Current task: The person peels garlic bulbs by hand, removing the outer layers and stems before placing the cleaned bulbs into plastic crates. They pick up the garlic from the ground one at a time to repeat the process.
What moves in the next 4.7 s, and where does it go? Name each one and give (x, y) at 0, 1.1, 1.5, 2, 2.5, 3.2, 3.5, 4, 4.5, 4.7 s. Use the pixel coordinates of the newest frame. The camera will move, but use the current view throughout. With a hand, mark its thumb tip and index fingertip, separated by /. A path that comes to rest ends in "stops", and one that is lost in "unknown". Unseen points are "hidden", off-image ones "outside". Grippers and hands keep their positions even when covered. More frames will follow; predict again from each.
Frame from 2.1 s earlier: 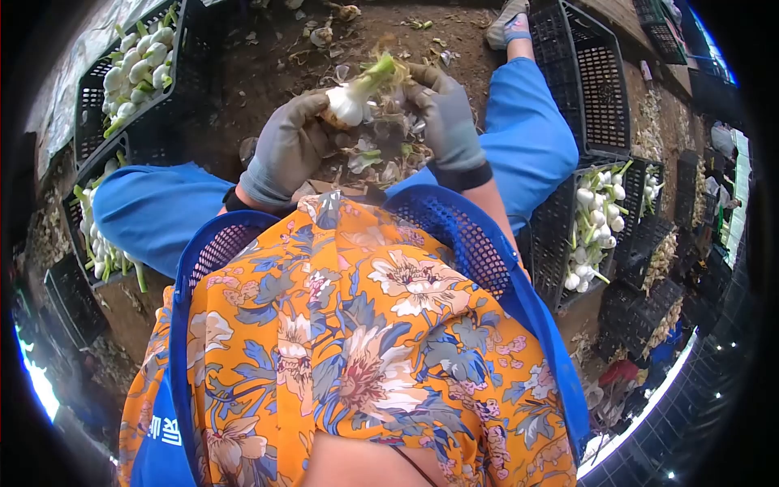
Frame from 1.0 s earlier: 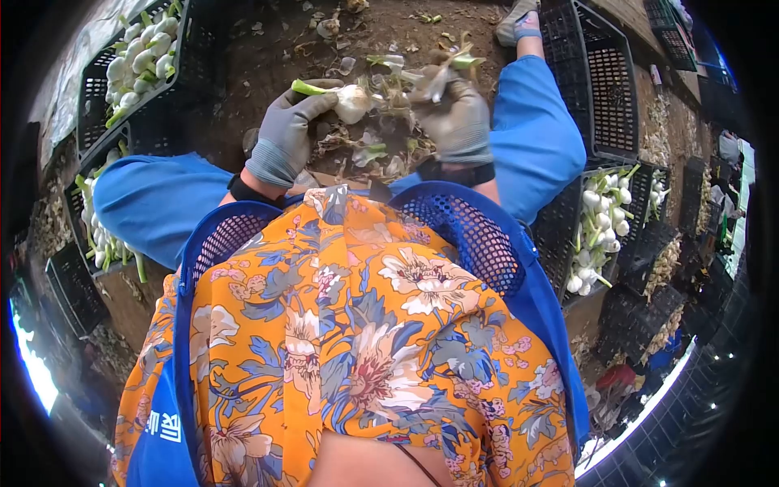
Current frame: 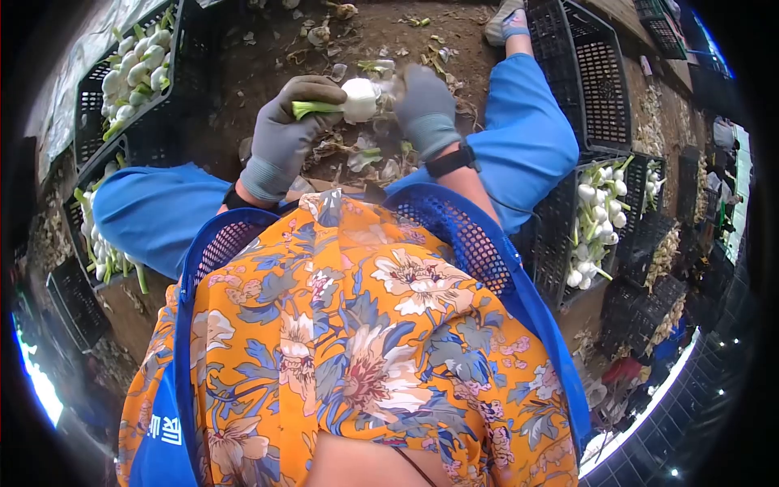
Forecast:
garlic bulb with stem: (358, 100) (340, 99) (338, 108) (342, 109) (339, 96) (328, 85) (352, 96) (429, 124) hidden hidden
left hand: (333, 111)/(336, 92) (320, 85)/(323, 90) (326, 90)/(322, 103) (330, 98)/(325, 110) (327, 98)/(321, 103) (300, 86)/(305, 89) (323, 96)/(325, 94) (407, 165)/(400, 90) (338, 95)/(344, 86) (325, 82)/(332, 88)
right hand: (394, 84)/(400, 82) (366, 91)/(366, 87) (352, 89)/(356, 91) (355, 86)/(354, 85) (366, 94)/(368, 81) (399, 90)/(403, 80) (374, 84)/(377, 75) (446, 111)/(439, 89) (622, 246)/(620, 237) (553, 81)/(546, 75)

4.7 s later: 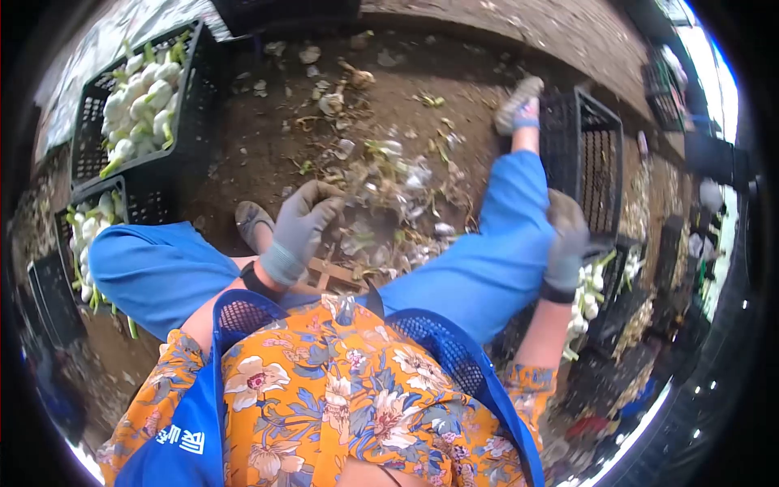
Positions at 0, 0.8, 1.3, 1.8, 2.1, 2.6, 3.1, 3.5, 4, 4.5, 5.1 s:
garlic bulb with stem: (362, 79) (343, 158) (359, 193) (354, 196) (343, 199) (361, 205) (348, 191) (359, 188) (369, 197) hidden hidden
left hand: (336, 197)/(342, 199) (327, 185)/(301, 139) (339, 235)/(341, 206) (343, 240)/(344, 206) (313, 209)/(353, 219) (346, 226)/(343, 211) (326, 226)/(326, 211) (329, 240)/(337, 226) (340, 242)/(355, 206) (352, 214)/(361, 218) (277, 163)/(276, 160)
right hand: (554, 210)/(548, 200) (349, 133)/(333, 136) (370, 210)/(358, 197) (372, 235)/(362, 217) (378, 236)/(373, 222) (383, 224)/(376, 209) (397, 215)/(406, 193) (387, 193)/(393, 191) (455, 210)/(434, 193) (587, 340)/(590, 335) (318, 106)/(328, 98)

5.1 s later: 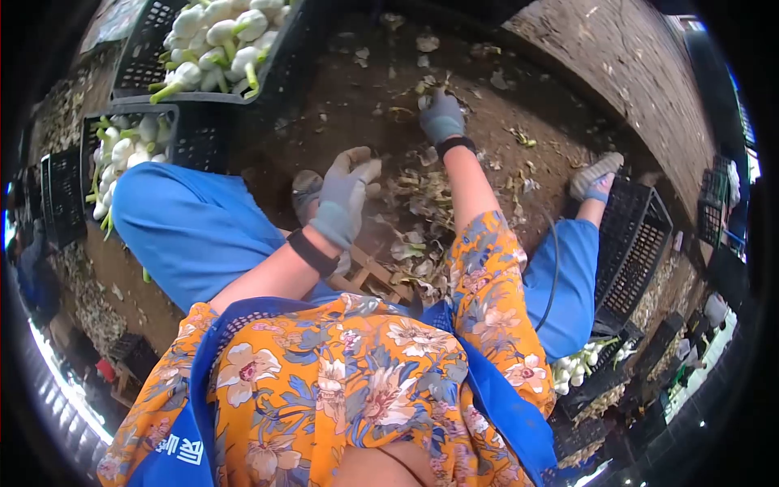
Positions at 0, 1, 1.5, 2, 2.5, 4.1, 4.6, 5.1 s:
garlic bulb with stem: (428, 97) (453, 375) (459, 366) (445, 365) (462, 364) (486, 347) (559, 400) (188, 175)
left hand: (375, 160)/(370, 151) (441, 290)/(447, 253) (442, 275)/(446, 240) (431, 257)/(435, 238) (429, 267)/(437, 250) (425, 261)/(450, 246) (443, 296)/(460, 283) (395, 244)/(403, 234)
right hand: (420, 102)/(432, 97) (468, 274)/(465, 257) (472, 284)/(472, 259) (472, 289)/(464, 267) (462, 277)/(472, 260) (505, 276)/(514, 257) (557, 363)/(571, 344) (336, 102)/(331, 65)

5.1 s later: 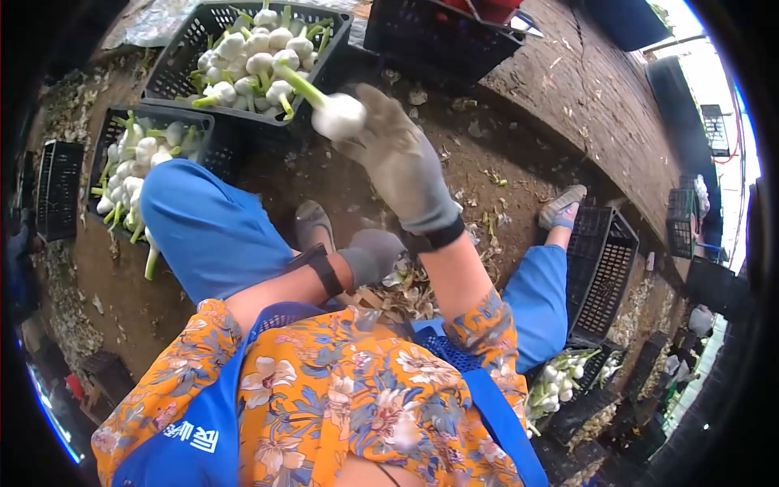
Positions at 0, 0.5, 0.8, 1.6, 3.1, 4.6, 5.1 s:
garlic bulb with stem: hidden hidden (403, 162) (447, 273) (435, 269) hidden hidden
garlic bulb with stem: hidden hidden (390, 71) (390, 71) hidden hidden (381, 177)
left hand: (392, 260)/(399, 253) (415, 236)/(416, 230) (403, 188)/(385, 174) (438, 292)/(454, 252) (426, 254)/(428, 243) (334, 149)/(354, 173) (387, 203)/(369, 157)
right hand: (379, 121)/(372, 100) (414, 104)/(417, 86) (410, 165)/(410, 144) (469, 276)/(464, 265) (457, 276)/(457, 265) (382, 106)/(381, 107) (406, 159)/(394, 159)

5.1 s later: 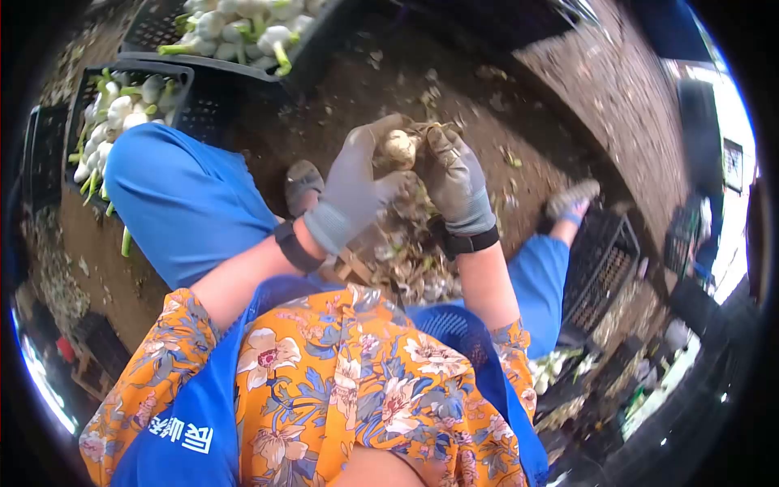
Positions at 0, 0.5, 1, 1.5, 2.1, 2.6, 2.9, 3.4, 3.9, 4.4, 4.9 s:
garlic bulb with stem: (399, 147) (464, 266) (471, 279) (463, 283) (467, 277) (465, 277) (461, 277) (453, 263) (470, 267) (464, 245) (471, 281)
left hand: (404, 177)/(387, 121) (445, 258)/(465, 221) (454, 270)/(472, 230) (447, 262)/(473, 246) (460, 281)/(465, 237) (454, 246)/(470, 246) (448, 233)/(472, 256) (443, 233)/(439, 214) (439, 246)/(453, 231) (435, 250)/(458, 247) (436, 260)/(462, 261)
right hand: (431, 130)/(415, 126) (483, 249)/(477, 233) (496, 271)/(482, 248) (481, 271)/(481, 246) (486, 261)/(494, 237) (478, 260)/(480, 240) (479, 267)/(476, 247) (473, 250)/(473, 239) (473, 252)/(484, 242) (476, 228)/(482, 230) (467, 251)/(476, 244)

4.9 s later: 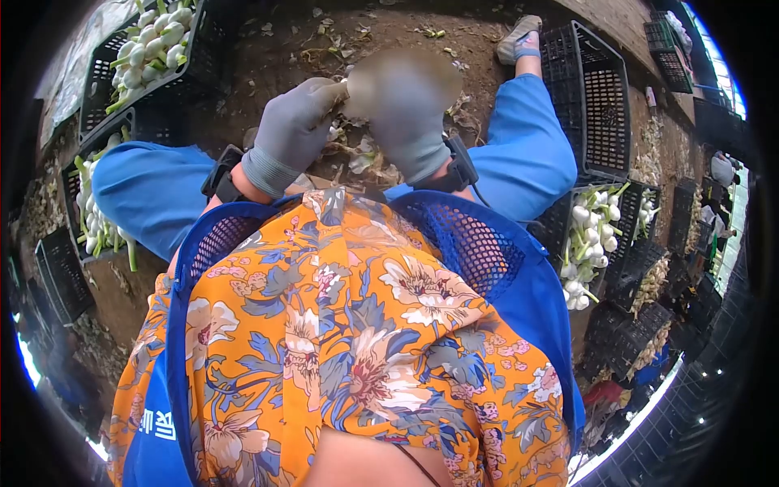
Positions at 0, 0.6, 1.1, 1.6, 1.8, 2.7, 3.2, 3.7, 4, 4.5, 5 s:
garlic bulb with stem: (360, 93) (359, 92) (344, 78) (136, 35) hidden hidden hidden hidden hidden hidden hidden
garlic bulb with stem: hidden hidden hidden hidden hidden (312, 68) (340, 89) (346, 111) (332, 102) (355, 101) (353, 98)
left hand: (332, 108)/(350, 88) (324, 98)/(336, 77) (311, 86)/(323, 73) (155, 56)/(165, 42) (225, 51)/(233, 45) (319, 89)/(309, 42) (336, 91)/(349, 73) (326, 93)/(354, 92) (320, 79)/(352, 82) (360, 117)/(356, 80) (356, 100)/(368, 94)
right hand: (367, 87)/(376, 79) (401, 97)/(403, 88) (405, 85)/(397, 70) (371, 64)/(370, 58) (375, 19)/(382, 16) (329, 54)/(324, 51) (362, 92)/(354, 71) (372, 117)/(354, 88) (389, 111)/(370, 90) (384, 111)/(379, 94) (396, 103)/(390, 88)

